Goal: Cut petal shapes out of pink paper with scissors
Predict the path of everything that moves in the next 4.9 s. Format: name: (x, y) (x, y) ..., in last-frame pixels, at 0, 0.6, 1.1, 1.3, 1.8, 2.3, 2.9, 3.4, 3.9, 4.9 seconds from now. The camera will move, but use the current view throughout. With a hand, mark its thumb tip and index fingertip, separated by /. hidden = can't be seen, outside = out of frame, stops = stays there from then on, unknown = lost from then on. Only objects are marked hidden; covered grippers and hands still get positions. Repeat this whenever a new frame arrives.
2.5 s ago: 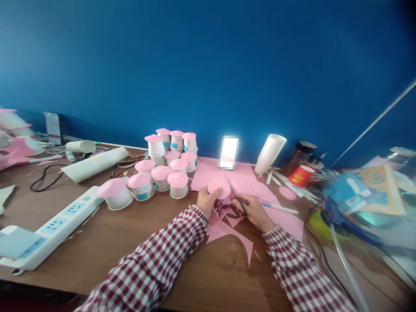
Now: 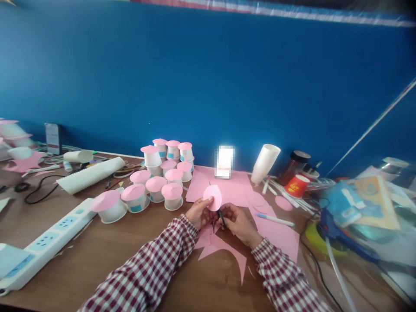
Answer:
round pink paper cutout: (213, 198) (215, 197) (209, 193) (206, 191) (212, 193) stops
black-handled scissors: (220, 214) (227, 203) (230, 203) (229, 202) (227, 202) (228, 204) (226, 206) stops
left hand: (214, 198)/(217, 202) (217, 198)/(216, 198) (211, 196)/(209, 196) (207, 194)/(205, 195) (215, 196)/(212, 196) stops
right hand: (219, 218)/(220, 211) (227, 210)/(226, 198) (229, 209)/(229, 198) (229, 209)/(228, 198) (227, 210)/(226, 199) (226, 209)/(226, 199) (222, 211)/(221, 204) stops

